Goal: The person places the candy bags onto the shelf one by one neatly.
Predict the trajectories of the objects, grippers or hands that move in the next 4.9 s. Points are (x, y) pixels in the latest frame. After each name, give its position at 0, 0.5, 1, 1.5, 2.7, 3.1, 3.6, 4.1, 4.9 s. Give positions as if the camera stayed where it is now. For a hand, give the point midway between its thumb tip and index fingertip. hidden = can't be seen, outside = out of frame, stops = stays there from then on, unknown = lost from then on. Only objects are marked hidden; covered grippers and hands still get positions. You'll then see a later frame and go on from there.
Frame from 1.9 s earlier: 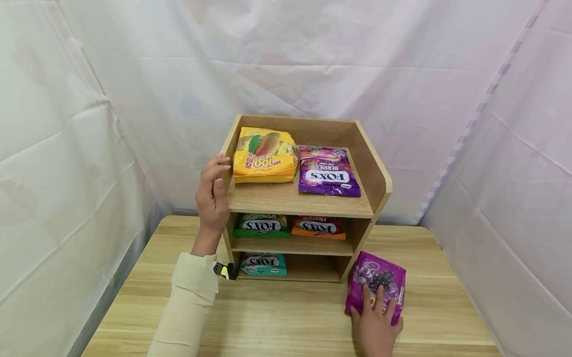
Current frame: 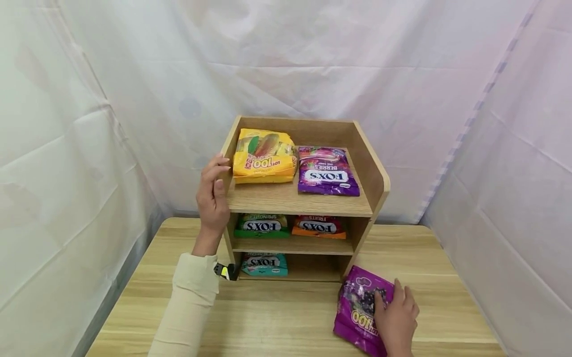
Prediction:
purple grape candy bag: (365, 310) (365, 310) (359, 312) (353, 318) (344, 330) (340, 329) (332, 325) stops
right hand: (389, 292) (391, 292) (390, 306) (385, 313) (372, 326) (365, 320) (352, 309) (344, 304) (347, 313)

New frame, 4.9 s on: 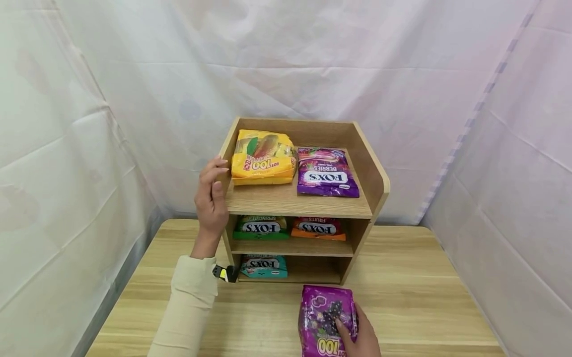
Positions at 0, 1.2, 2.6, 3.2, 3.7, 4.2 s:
purple grape candy bag: (328, 326) (325, 327) (323, 324) (320, 319) (320, 314) (320, 310)
right hand: (347, 315) (343, 318) (345, 318) (342, 312) (342, 306) (342, 300)

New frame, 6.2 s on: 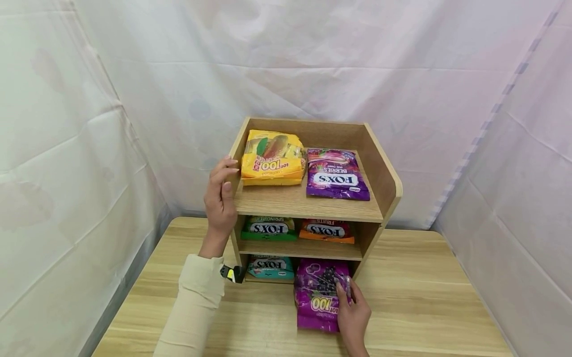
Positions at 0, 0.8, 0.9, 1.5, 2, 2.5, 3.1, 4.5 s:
purple grape candy bag: (323, 293) (322, 289) (322, 289) (322, 292) (321, 293) (322, 291) (321, 288) (322, 281)
right hand: (345, 283) (346, 282) (346, 283) (345, 288) (336, 301) (309, 314) (309, 308) (310, 309)

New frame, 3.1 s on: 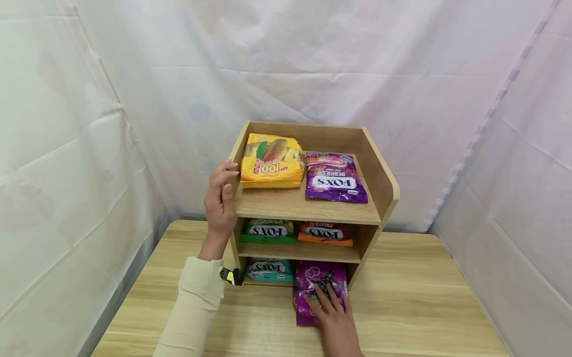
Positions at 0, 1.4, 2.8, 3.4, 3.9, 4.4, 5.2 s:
purple grape candy bag: (320, 291) (321, 283) (319, 281) (320, 277) stops
right hand: (308, 310) (309, 311) (315, 303) (317, 291) (308, 302) stops

